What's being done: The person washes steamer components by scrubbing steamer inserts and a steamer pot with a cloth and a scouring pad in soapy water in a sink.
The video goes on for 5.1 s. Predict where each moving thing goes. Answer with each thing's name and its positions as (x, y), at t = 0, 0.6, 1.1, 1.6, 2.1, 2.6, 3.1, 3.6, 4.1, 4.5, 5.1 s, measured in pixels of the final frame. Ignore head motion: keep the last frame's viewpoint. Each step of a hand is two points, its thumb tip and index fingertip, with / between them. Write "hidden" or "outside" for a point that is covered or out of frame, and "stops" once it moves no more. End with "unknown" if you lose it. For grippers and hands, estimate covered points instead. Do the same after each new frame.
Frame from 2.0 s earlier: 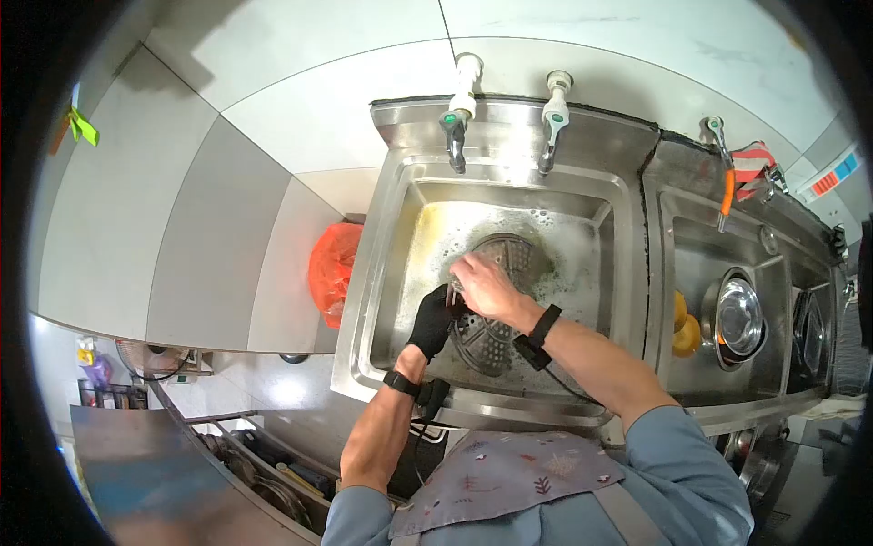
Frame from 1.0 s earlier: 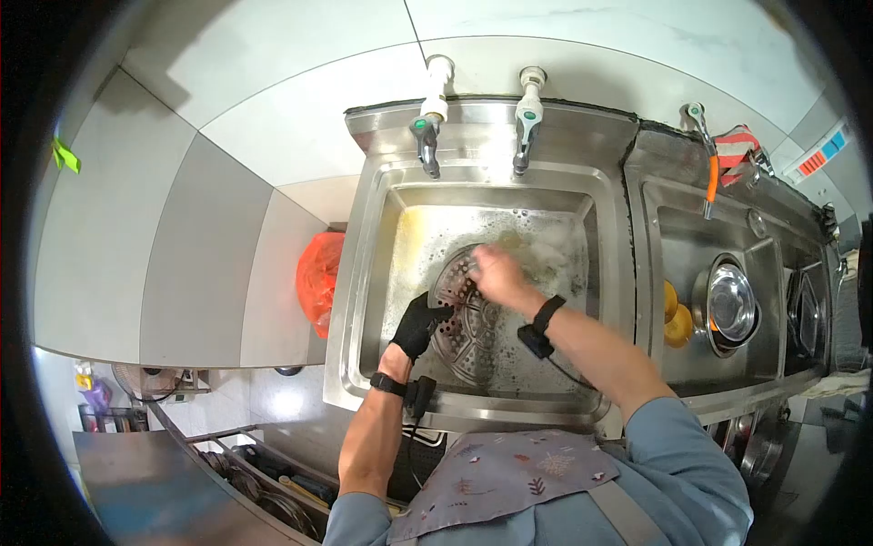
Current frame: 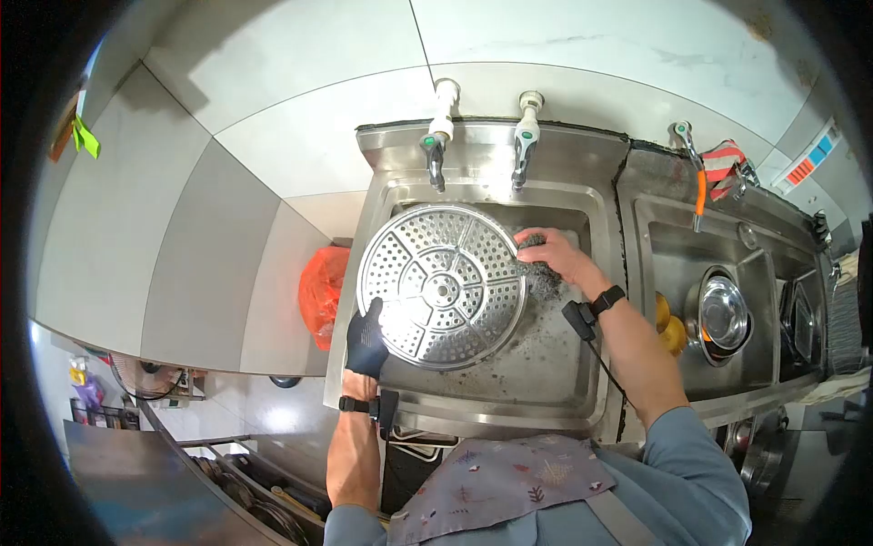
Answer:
round perforated steel steamer plate: (441, 287) (453, 305) (476, 318) (471, 317) (466, 315) (464, 313) (466, 314) (466, 312) (464, 305) stops
steel wool scouring pad: (539, 262) (539, 277) (509, 256) (485, 280) (479, 291) (464, 300) (487, 307) (498, 302) (487, 284) (437, 284) (437, 291)
left hand: (379, 302)/(387, 295) (401, 318)/(406, 310) (438, 317)/(442, 317) (445, 333)/(446, 324) (443, 330)/(445, 324) (445, 328)/(447, 320) stops
right hand: (520, 258)/(515, 246) (522, 269)/(520, 254) (496, 264)/(496, 244) (484, 289)/(483, 270) (489, 292)/(478, 286) (481, 298)/(465, 290) (493, 301)/(482, 298) (500, 304)/(496, 293) (483, 287)/(491, 278) (438, 293)/(443, 276) (434, 297)/(439, 280)

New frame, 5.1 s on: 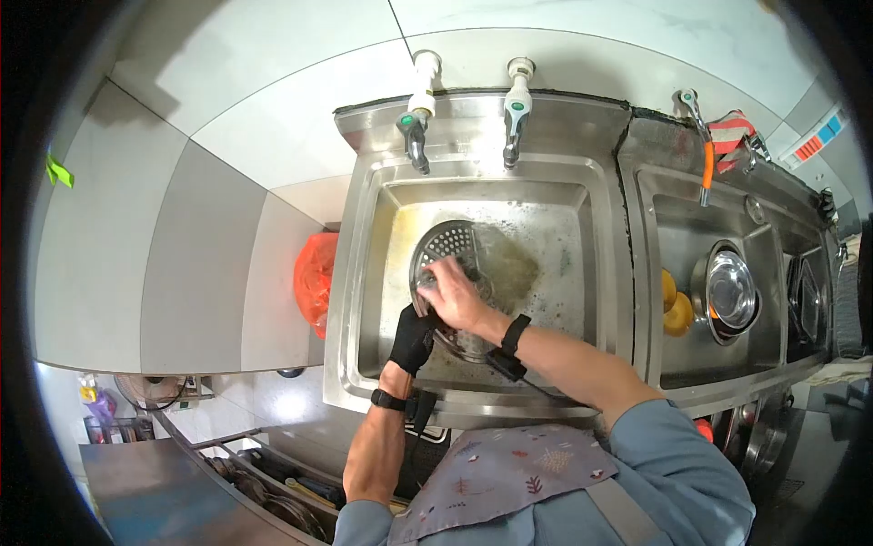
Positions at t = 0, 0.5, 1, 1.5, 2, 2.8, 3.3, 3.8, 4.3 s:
round perforated steel steamer plate: (453, 289) (456, 288) (461, 288) (445, 272) (462, 287) (472, 279) (466, 284) (463, 289) (479, 292)
steel wool scouring pad: (430, 280) (443, 274) (441, 255) (518, 259) (540, 244) (445, 312) (506, 241) (504, 263) (503, 285)
left hand: (443, 317)/(445, 306) (449, 315)/(450, 305) (451, 316)/(452, 300) (420, 322)/(417, 302) (404, 318)/(409, 305) (442, 324)/(443, 308) (431, 323)/(433, 310) (428, 322)/(431, 311) (434, 319)/(438, 307)
right hand: (427, 287)/(431, 268) (438, 284)/(448, 267) (443, 263)/(450, 247) (504, 256)/(518, 234) (519, 242)/(521, 220) (457, 312)/(447, 291) (500, 253)/(500, 234) (503, 272)/(500, 262) (512, 292)/(506, 283)

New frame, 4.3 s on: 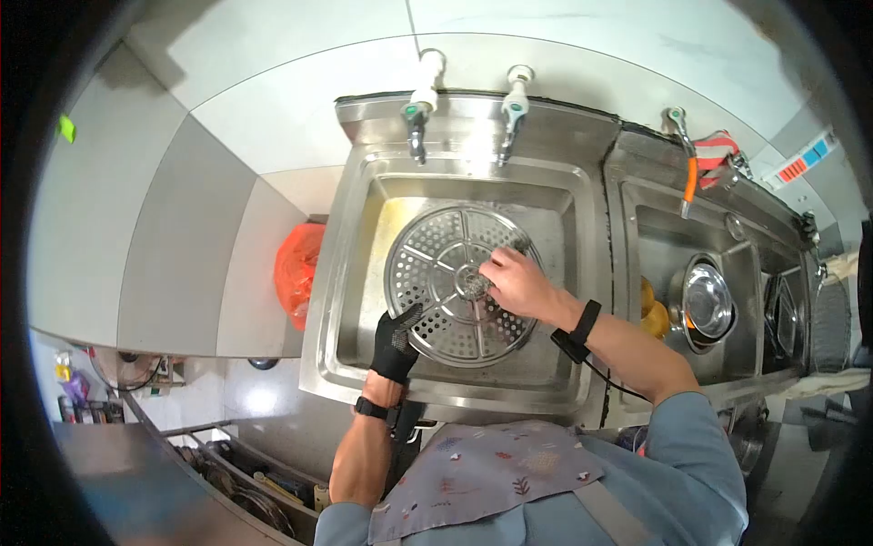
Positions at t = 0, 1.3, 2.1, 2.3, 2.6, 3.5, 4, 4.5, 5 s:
round perforated steel steamer plate: (464, 284) (582, 282) (583, 283) (586, 274) (589, 275) (593, 273) (596, 274) (577, 276) (425, 268)
steel wool scouring pad: (488, 277) (613, 279) (609, 285) (612, 273) (614, 270) (601, 277) (581, 273) (642, 261) (496, 243)
left hand: (418, 307)/(422, 296) (537, 274)/(522, 266) (537, 267)/(520, 257) (538, 261)/(528, 255) (553, 294)/(552, 286) (556, 289)/(553, 278) (558, 290)/(556, 280) (528, 288)/(526, 279) (392, 292)/(391, 286)
right hand: (496, 284)/(491, 275) (611, 287)/(611, 272) (610, 294)/(610, 279) (616, 280)/(619, 267) (617, 278)/(620, 268) (607, 287)/(604, 275) (581, 281)/(583, 267) (625, 261)/(634, 243) (498, 250)/(506, 234)

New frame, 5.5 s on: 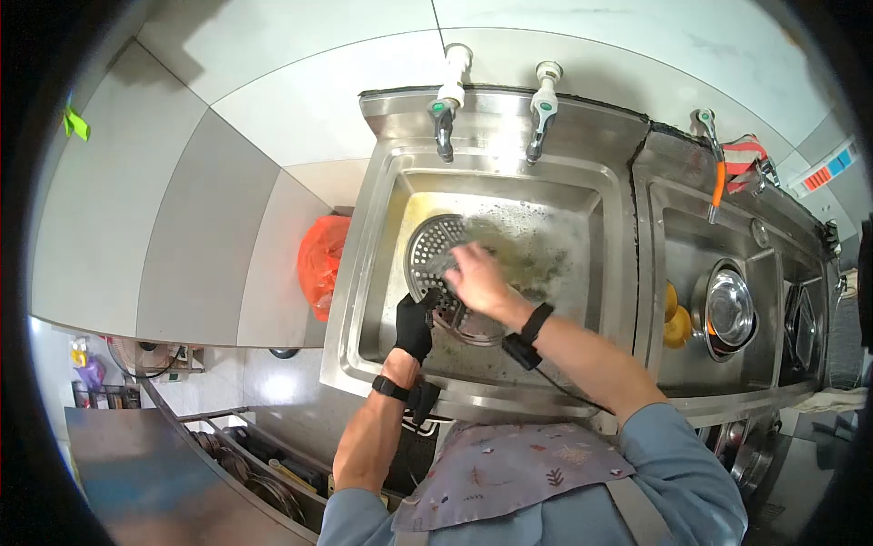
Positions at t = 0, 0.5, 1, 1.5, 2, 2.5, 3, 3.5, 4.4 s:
round perforated steel steamer plate: (454, 277) (448, 272) (455, 275) (457, 282) (455, 282) (455, 270) (459, 281) (447, 287) (473, 294)
steel wool scouring pad: (443, 263) (527, 247) (567, 247) (566, 253) (565, 255) (559, 254) (555, 245) (547, 249) (478, 256)
left hand: (434, 292)/(437, 290) (403, 308)/(404, 300) (399, 317)/(402, 301) (403, 317)/(400, 294) (403, 316)/(401, 296) (402, 315)/(404, 311) (395, 328)/(389, 292) (404, 314)/(371, 271) (436, 325)/(434, 300)
right hand: (455, 271)/(460, 258) (517, 242)/(533, 225) (548, 245)/(541, 230) (549, 252)/(542, 240) (548, 254)/(540, 238) (544, 264)/(538, 242) (556, 251)/(549, 234) (550, 260)/(536, 255) (483, 267)/(482, 244)

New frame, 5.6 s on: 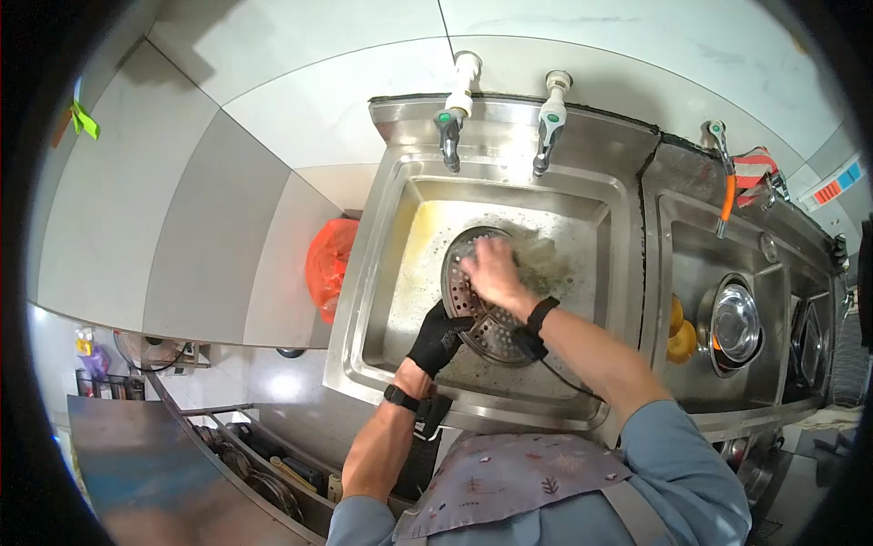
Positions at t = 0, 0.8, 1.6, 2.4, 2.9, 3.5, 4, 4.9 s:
round perforated steel steamer plate: (488, 296) (473, 283) (461, 273) (456, 280) (459, 285) (417, 270) (475, 289) (696, 366)
steel wool scouring pad: (469, 255) (455, 290) (464, 306) (566, 255) (568, 266) (556, 298) (534, 352) (534, 352)
left hand: (470, 323)/(471, 301) (464, 310)/(468, 297) (436, 309)/(434, 295) (394, 328)/(397, 310) (401, 331)/(397, 308) (375, 323)/(379, 309) (409, 350)/(413, 338) (669, 399)/(684, 381)
right hand: (467, 262)/(480, 248) (453, 295)/(468, 280) (460, 326)/(469, 303) (551, 258)/(546, 245) (559, 261)/(553, 252) (553, 320)/(567, 300) (543, 343)/(577, 297) (743, 401)/(751, 397)

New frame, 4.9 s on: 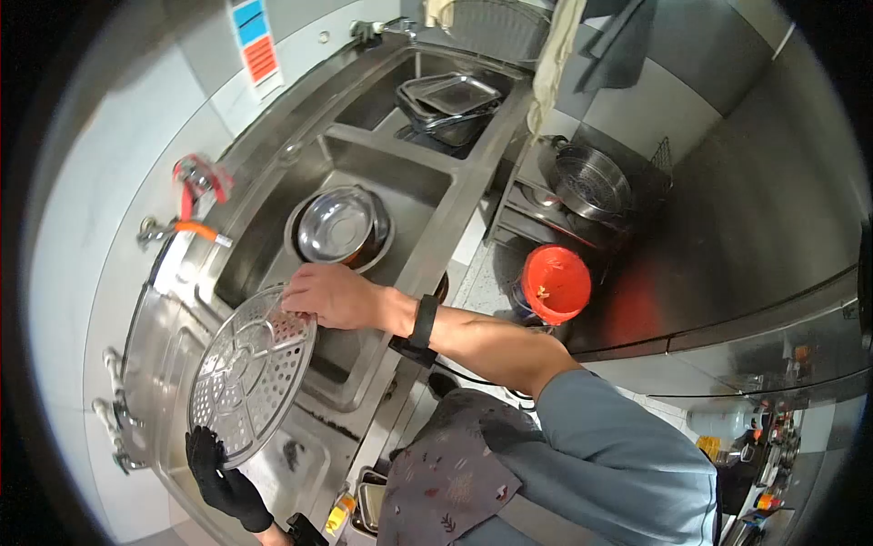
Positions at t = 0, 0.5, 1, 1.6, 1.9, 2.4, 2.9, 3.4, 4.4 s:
round perforated steel steamer plate: (252, 375) (297, 300) (314, 286) (314, 254) (322, 242) (316, 161) (368, 150) (379, 190) (379, 190)
left hand: (219, 454)/(209, 435) (239, 346)/(226, 315) (247, 325)/(244, 305) (279, 251)/(274, 241) (297, 229)/(287, 215) (318, 252)/(302, 244) (365, 235)/(358, 227) (459, 183)/(451, 180) (477, 174)/(466, 172)
right hand: (304, 317)/(296, 310) (384, 258)/(376, 245) (389, 251)/(388, 239) (413, 187)/(413, 179) (418, 168)/(414, 162) (391, 125)/(396, 124) (429, 130)/(433, 126) (581, 172)/(582, 173) (574, 175)/(581, 184)

